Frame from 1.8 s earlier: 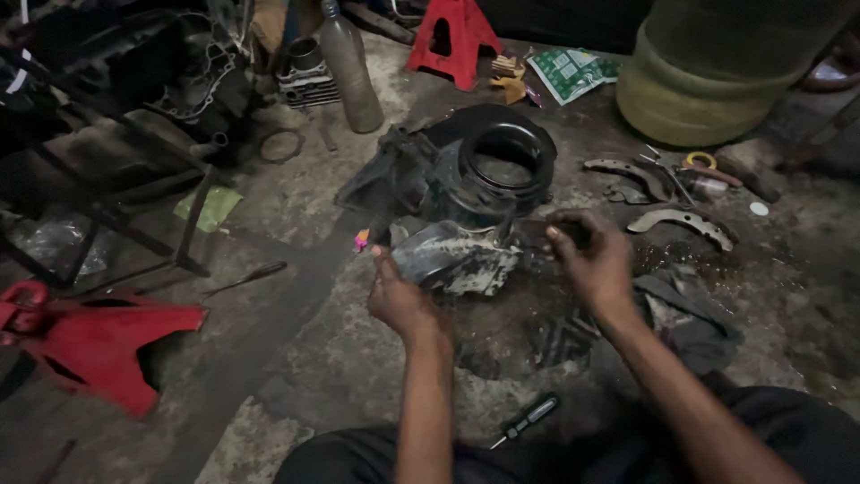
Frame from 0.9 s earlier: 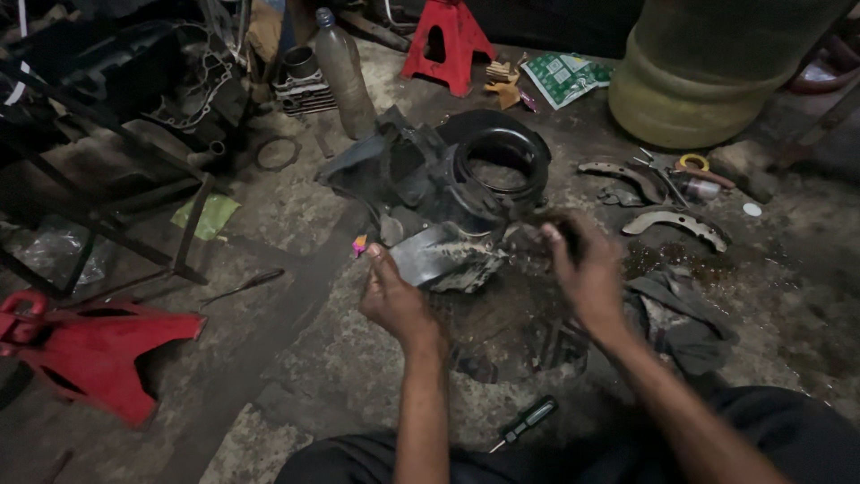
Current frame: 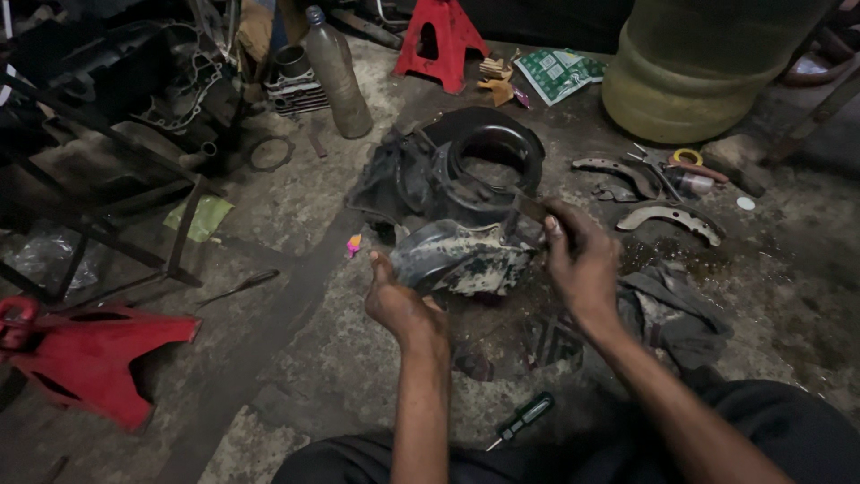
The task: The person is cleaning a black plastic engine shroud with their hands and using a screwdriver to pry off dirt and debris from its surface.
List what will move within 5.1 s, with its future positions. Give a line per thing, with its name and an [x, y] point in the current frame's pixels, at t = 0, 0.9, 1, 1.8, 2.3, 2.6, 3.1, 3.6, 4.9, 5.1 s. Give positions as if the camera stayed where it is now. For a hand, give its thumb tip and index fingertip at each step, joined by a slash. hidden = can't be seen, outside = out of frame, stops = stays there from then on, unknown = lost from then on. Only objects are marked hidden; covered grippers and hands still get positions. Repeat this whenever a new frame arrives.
dirty black plastic engine shroud: [446, 226] [467, 241] [464, 241] [459, 215] [441, 190] [441, 188] [437, 187] [437, 194] [427, 200] [436, 193]
flat metal scraper blade: [533, 210] [521, 210] [528, 204] [524, 210] [520, 218] [517, 211] [511, 220] [507, 219] [489, 266] [472, 254]
left hand: [371, 254]/[393, 245] [395, 251]/[411, 265] [388, 254]/[407, 252] [418, 232]/[436, 239] [407, 233]/[431, 246] [403, 233]/[428, 259] [401, 233]/[422, 254] [401, 234]/[419, 263] [388, 244]/[406, 247] [390, 234]/[407, 250]
right hand: [549, 222]/[550, 200] [540, 223]/[532, 201] [548, 222]/[542, 201] [541, 222]/[540, 199] [537, 243]/[535, 213] [535, 236]/[528, 211] [542, 251]/[529, 219] [542, 258]/[526, 229] [533, 286]/[512, 260] [527, 273]/[506, 250]

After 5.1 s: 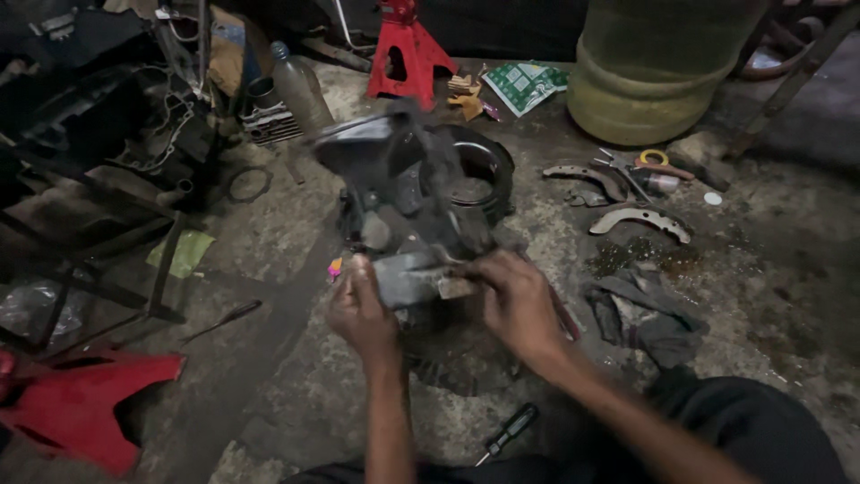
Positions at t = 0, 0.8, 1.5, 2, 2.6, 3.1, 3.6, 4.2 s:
flat metal scraper blade: [438, 273] [479, 240] [467, 253] [470, 233] [472, 239] [479, 242] [518, 228] [507, 242]
left hand: [356, 259]/[375, 273] [344, 263]/[369, 279] [344, 260]/[365, 289] [360, 262]/[383, 281] [369, 266]/[391, 274] [390, 267]/[401, 268] [361, 261]/[380, 265] [391, 260]/[407, 267]
right hand: [494, 287]/[471, 267] [502, 267]/[497, 237] [494, 278]/[485, 261] [477, 256]/[484, 253] [485, 269]/[484, 256] [486, 251]/[483, 241] [531, 240]/[530, 236] [524, 234]/[527, 219]

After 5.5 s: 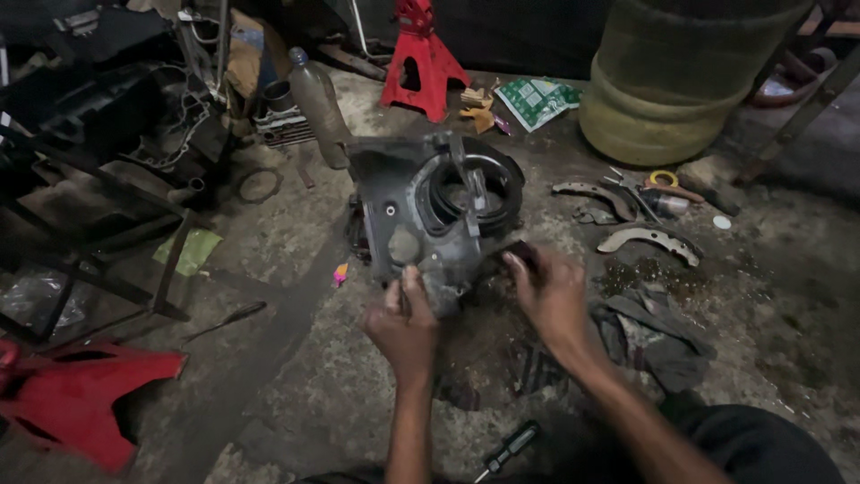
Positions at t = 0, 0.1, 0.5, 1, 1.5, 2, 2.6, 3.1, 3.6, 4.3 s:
dirty black plastic engine shroud: [419, 226] [419, 226] [418, 228] [448, 211] [458, 218] [492, 221] [485, 220] [514, 230] [504, 229] [510, 222]
flat metal scraper blade: [500, 255] [502, 252] [494, 253] [490, 239] [481, 260] [496, 238] [493, 244] [501, 238] [494, 233] [511, 229]
left hand: [409, 271]/[417, 290] [403, 271]/[410, 281] [393, 271]/[408, 278] [439, 274]/[435, 282] [450, 275]/[446, 299] [476, 287]/[470, 303] [470, 285]/[467, 296] [508, 299]/[494, 314] [489, 288]/[485, 299] [500, 290]/[485, 308]
right hand: [511, 256]/[510, 246] [524, 249]/[525, 242] [513, 264]/[515, 256] [515, 242]/[519, 227] [495, 269]/[489, 254] [513, 251]/[514, 232] [504, 255]/[507, 235] [521, 246]/[518, 234] [517, 247]/[509, 229] [530, 243]/[527, 223]

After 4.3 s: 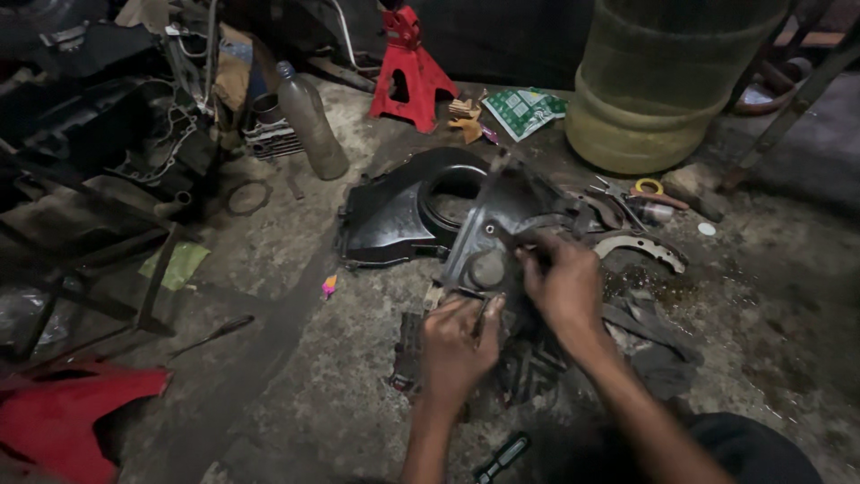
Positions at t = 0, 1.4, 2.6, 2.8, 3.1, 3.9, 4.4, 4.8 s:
dirty black plastic engine shroud: [507, 234] [469, 235] [478, 230] [474, 226] [472, 232] [471, 228] [463, 225] [448, 228]
flat metal scraper blade: [508, 241] [487, 267] [491, 260] [479, 267] [499, 254] [564, 216] [552, 215] [526, 235]
left hand: [496, 302]/[482, 320] [451, 290]/[451, 304] [451, 284]/[452, 293] [447, 281]/[450, 286] [451, 282]/[451, 291] [452, 286]/[454, 294] [459, 283]/[448, 312] [457, 291]/[452, 315]
right hand: [526, 254]/[523, 234] [501, 262]/[505, 252] [507, 273]/[497, 251] [514, 273]/[501, 247] [527, 257]/[520, 243] [584, 225]/[589, 209] [575, 238]/[565, 208] [552, 255]/[531, 228]

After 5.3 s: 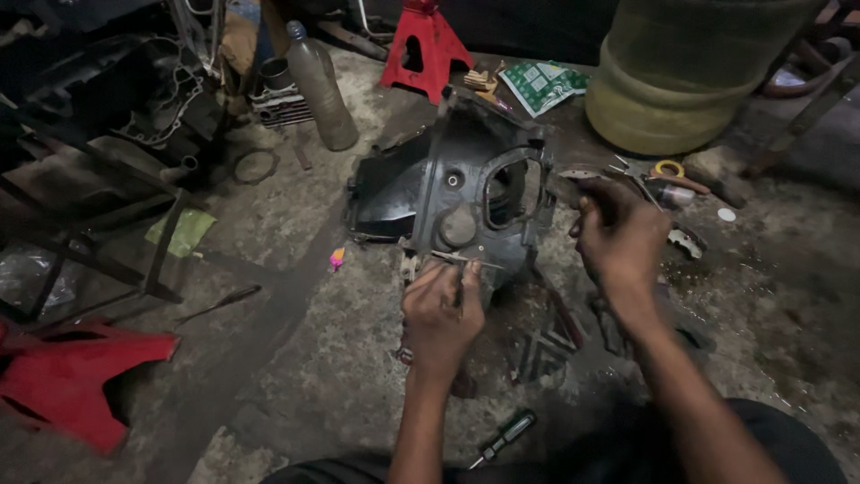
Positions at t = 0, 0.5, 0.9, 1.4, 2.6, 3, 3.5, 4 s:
dirty black plastic engine shroud: [480, 195] [459, 190] [457, 185] [453, 182] [462, 205] [464, 202] [462, 199] [478, 209]
flat metal scraper blade: [566, 192] [554, 203] [560, 193] [548, 195] [544, 223] [539, 215] [515, 222] [513, 205]
left hand: [470, 261]/[459, 289] [449, 255]/[440, 281] [446, 252]/[437, 280] [445, 251]/[439, 270] [464, 264]/[453, 286] [462, 264]/[463, 280] [469, 264]/[458, 288] [490, 271]/[475, 291]
right hand: [591, 203]/[590, 184] [587, 211]/[573, 193] [589, 206]/[582, 186] [580, 205]/[575, 186] [561, 227]/[563, 215] [556, 222]/[551, 207] [545, 233]/[528, 210] [540, 223]/[535, 196]

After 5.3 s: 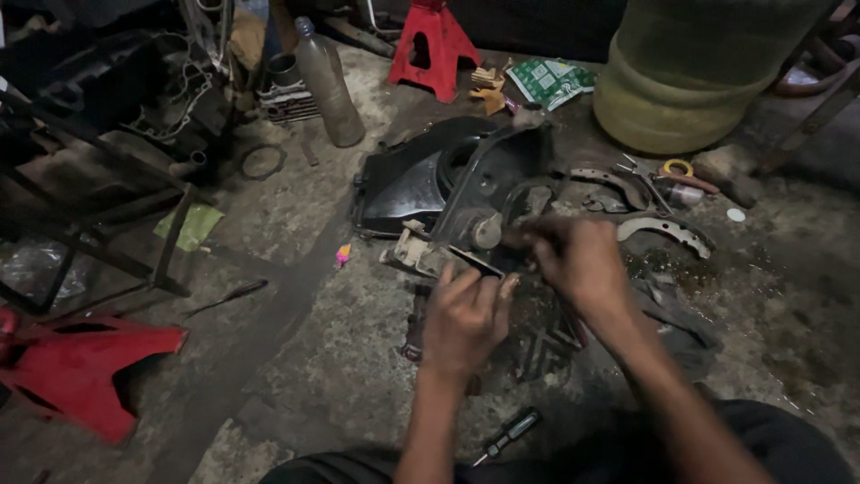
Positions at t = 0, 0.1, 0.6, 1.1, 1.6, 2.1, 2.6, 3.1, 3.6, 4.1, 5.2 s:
dirty black plastic engine shroud: [494, 204] [493, 201] [506, 197] [513, 195] [513, 199] [461, 203] [466, 268] [402, 310] [393, 305] [385, 309] [383, 311]
flat metal scraper blade: [517, 237] [532, 197] [570, 172] [573, 170] [573, 171] [590, 194] [584, 203] [507, 345] [486, 379] stops
dark gray rag: [675, 325] [675, 325] [675, 325] [675, 325] [675, 325] [675, 325] [675, 325] [675, 325] [675, 325] [649, 312] [606, 317]
left hand: [514, 278]/[498, 294] [512, 277]/[497, 294] [524, 289]/[510, 297] [535, 287]/[518, 301] [527, 295]/[520, 298] [474, 276]/[462, 290] [469, 340]/[483, 319] [346, 275]/[347, 291] [325, 271]/[339, 270] [306, 284]/[326, 280] [302, 286]/[319, 278]
right hand: [538, 237]/[527, 217] [565, 220]/[554, 194] [612, 205]/[591, 164] [614, 202]/[590, 165] [615, 205]/[601, 162] [622, 202]/[607, 184] [612, 210]/[598, 192] [508, 345]/[507, 334] [676, 277]/[672, 268] [708, 290]/[713, 280] [635, 268]/[633, 257]

